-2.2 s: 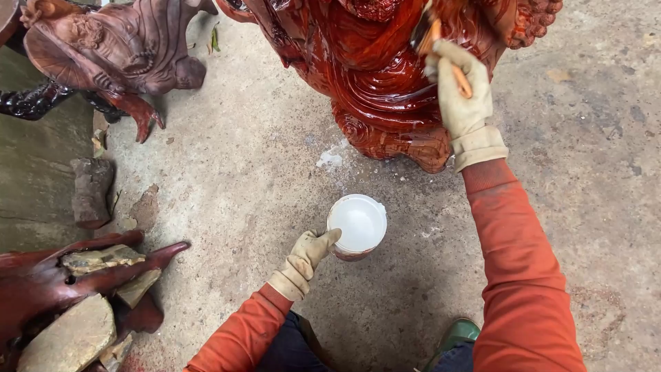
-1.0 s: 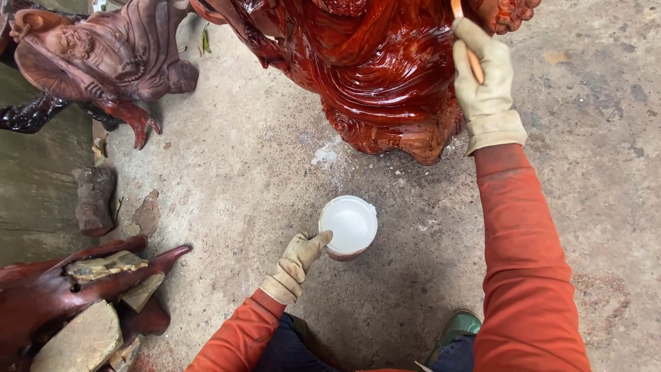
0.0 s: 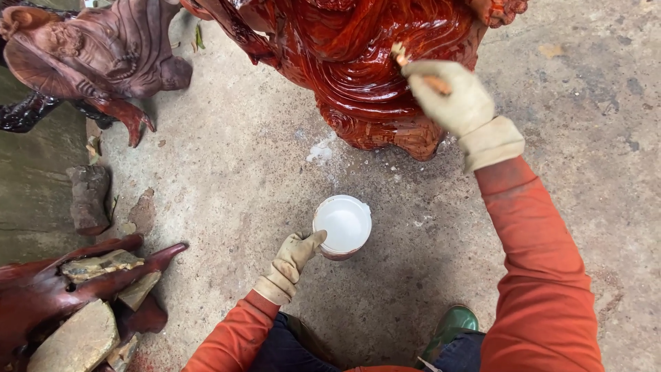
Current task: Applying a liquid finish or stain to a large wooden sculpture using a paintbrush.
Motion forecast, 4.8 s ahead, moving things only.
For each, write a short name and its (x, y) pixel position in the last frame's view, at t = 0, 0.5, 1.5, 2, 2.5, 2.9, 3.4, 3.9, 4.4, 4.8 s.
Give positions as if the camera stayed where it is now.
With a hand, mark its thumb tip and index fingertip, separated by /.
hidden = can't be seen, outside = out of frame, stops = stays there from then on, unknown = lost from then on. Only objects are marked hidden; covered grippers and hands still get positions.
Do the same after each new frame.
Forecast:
orange-handled paintbrush: (418, 70) (420, 74) (470, 63) (460, 95) (339, 229) (355, 187) (488, 76) (448, 40) (471, 56) (435, 116)
white plastic paint tub: (342, 226) (349, 228) (338, 233) (334, 227) (338, 225) (343, 227) (318, 229) (313, 242) (308, 249) (304, 251)
left hand: (324, 232)/(308, 245) (331, 236)/(319, 247) (320, 242)/(310, 251) (319, 236)/(310, 246) (324, 234)/(321, 240) (326, 237)/(321, 242) (304, 237)/(291, 255) (299, 253)/(296, 263) (294, 261)/(291, 272) (292, 259)/(289, 276)
right hand: (412, 77)/(402, 70) (421, 68)/(415, 71) (470, 51)/(474, 57) (472, 90)/(471, 90) (336, 235)/(341, 233) (365, 176)/(360, 173) (507, 72)/(519, 79) (446, 57)/(440, 41) (486, 56)/(483, 50) (439, 113)/(436, 112)

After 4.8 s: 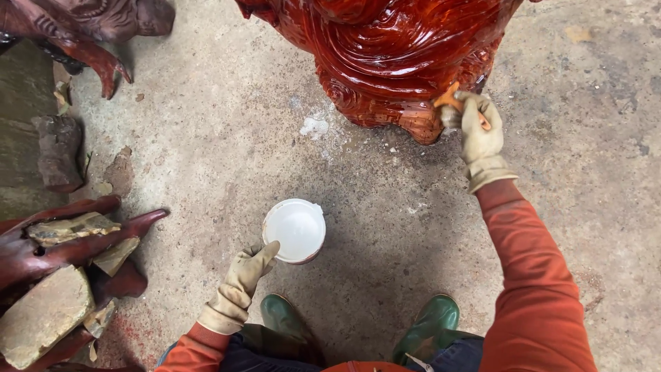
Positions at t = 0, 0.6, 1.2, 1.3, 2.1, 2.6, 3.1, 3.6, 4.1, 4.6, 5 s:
orange-handled paintbrush: (452, 100) (514, 57) (417, 130) (417, 131) (323, 212) (315, 173) (411, 113) (358, 111) (348, 122) (407, 132) (392, 139)
white plastic paint tub: (293, 231) (292, 233) (300, 226) (302, 225) (326, 204) (308, 199) (303, 193) (306, 194) (295, 189) (303, 192) (296, 192)
left hand: (281, 240)/(276, 257) (275, 244)/(275, 250) (282, 238)/(278, 249) (282, 244)/(277, 250) (316, 213)/(309, 217) (293, 211)/(291, 215) (293, 202)/(285, 210) (295, 200)/(287, 206) (281, 198)/(277, 205) (292, 199)/(286, 204) (281, 199)/(277, 207)
right hand: (458, 98)/(455, 96) (538, 69)/(534, 72) (422, 152)/(413, 145) (417, 151)/(408, 140) (324, 217)/(317, 211) (317, 177)/(312, 168) (367, 127)/(372, 124) (350, 123)/(353, 119) (336, 138)/(338, 135) (390, 140)/(393, 135) (390, 155)/(387, 145)

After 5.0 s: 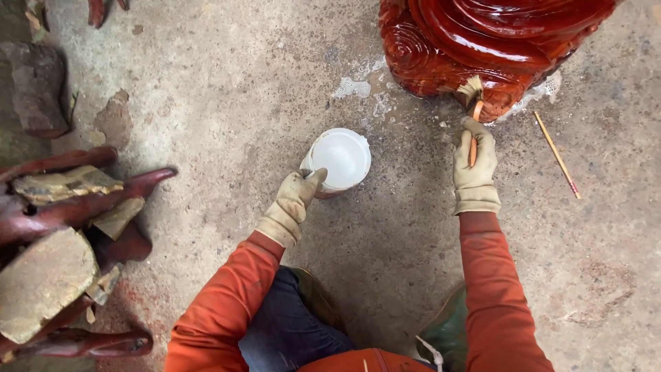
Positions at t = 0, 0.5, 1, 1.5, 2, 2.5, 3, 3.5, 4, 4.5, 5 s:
orange-handled paintbrush: (476, 114) (340, 163) (361, 17) (363, 5) (378, 31) outside outside (453, 15) outside (429, 59) (366, 166)
white plastic paint tub: (337, 162) (343, 163) (344, 160) (344, 163) (343, 166) (347, 164) stops
left hand: (321, 170)/(311, 177) (331, 165)/(317, 175) (337, 166)/(326, 168) (342, 165)/(331, 165) (343, 165)/(333, 163) (348, 166)/(338, 163) stops
right hand: (470, 132)/(468, 120) (338, 168)/(334, 163) (344, 42)/(348, 25) (344, 22)/(348, 28) (361, 65)/(365, 62) (411, 25)/(409, 6) (420, 24)/(420, 18) (434, 51)/(423, 46) (428, 34)/(416, 23) (410, 102)/(410, 102) (364, 186)/(356, 175)

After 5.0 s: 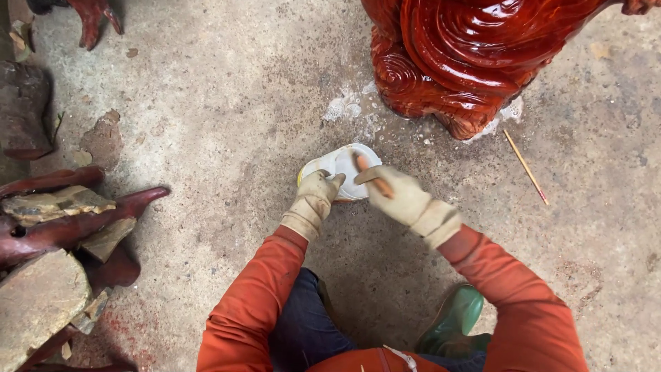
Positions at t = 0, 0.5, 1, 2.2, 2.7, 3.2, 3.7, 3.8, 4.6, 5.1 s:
orange-handled paintbrush: (368, 172) (355, 163) (492, 137) (466, 136) (379, 169) (382, 155) (453, 139) (447, 133) (442, 135) (391, 143)
left hand: (344, 177)/(330, 177) (336, 176)/(323, 178) (320, 173)/(307, 181) (327, 178)/(315, 185) (337, 180)/(323, 183) (324, 180)/(312, 188) (311, 177)/(302, 187) stops
right hand: (367, 189)/(359, 180) (363, 170)/(351, 161) (480, 147)/(481, 137) (455, 149)/(449, 139) (379, 173)/(377, 166) (388, 162)/(375, 154) (443, 146)/(442, 138) (439, 136)/(439, 131) (431, 145)/(429, 139) (435, 151)/(434, 146)

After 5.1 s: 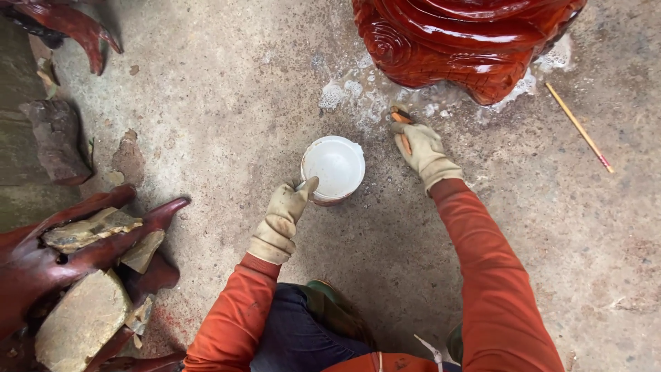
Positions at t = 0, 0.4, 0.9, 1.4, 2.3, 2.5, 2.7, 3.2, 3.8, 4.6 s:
orange-handled paintbrush: (401, 124) (465, 112) (445, 111) (471, 118) (408, 103) (430, 118) (376, 180) (344, 155) (333, 52) (361, 69)
white plastic paint tub: (333, 169) (333, 170) (335, 168) (336, 168) (344, 173) (349, 168) (354, 170) (347, 165) (323, 159) (335, 160)
left hand: (311, 180)/(306, 189) (311, 181)/(305, 190) (317, 178)/(311, 187) (316, 176)/(310, 184) (335, 180)/(325, 184) (345, 174)/(333, 178) (362, 175)/(349, 177) (350, 164)/(336, 170) (320, 168)/(312, 173) (337, 165)/(320, 168)
right hand: (453, 126)/(452, 120) (461, 137)/(462, 124) (434, 123)/(439, 114) (454, 126)/(456, 118) (399, 122)/(398, 111) (427, 118)/(431, 115) (373, 176)/(373, 171) (334, 160)/(339, 151) (324, 54)/(337, 75) (344, 84)/(351, 88)

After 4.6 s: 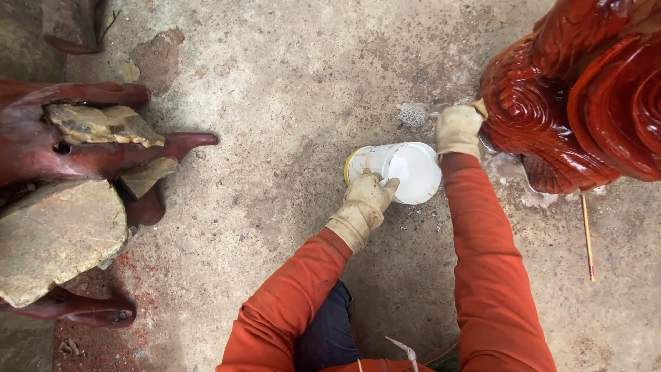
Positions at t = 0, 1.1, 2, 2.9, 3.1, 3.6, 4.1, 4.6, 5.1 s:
orange-handled paintbrush: (475, 109) (484, 129) (585, 217) outside (660, 189) outside outside outside outside
white plastic paint tub: (397, 173) (393, 173) (452, 185) (549, 222) (524, 216) (550, 224) (537, 218) (527, 215) (546, 222)
left hand: (396, 178)/(378, 174) (385, 174)/(359, 172) (449, 189)/(431, 185) (525, 236)/(510, 226) (510, 228)/(491, 227) (546, 227)/(523, 219) (525, 223)/(516, 215) (510, 212)/(503, 222) (532, 221)/(521, 222)
right hand: (452, 113)/(453, 119) (479, 137)/(478, 138) (574, 221)/(570, 213) outside outside outside outside outside outside

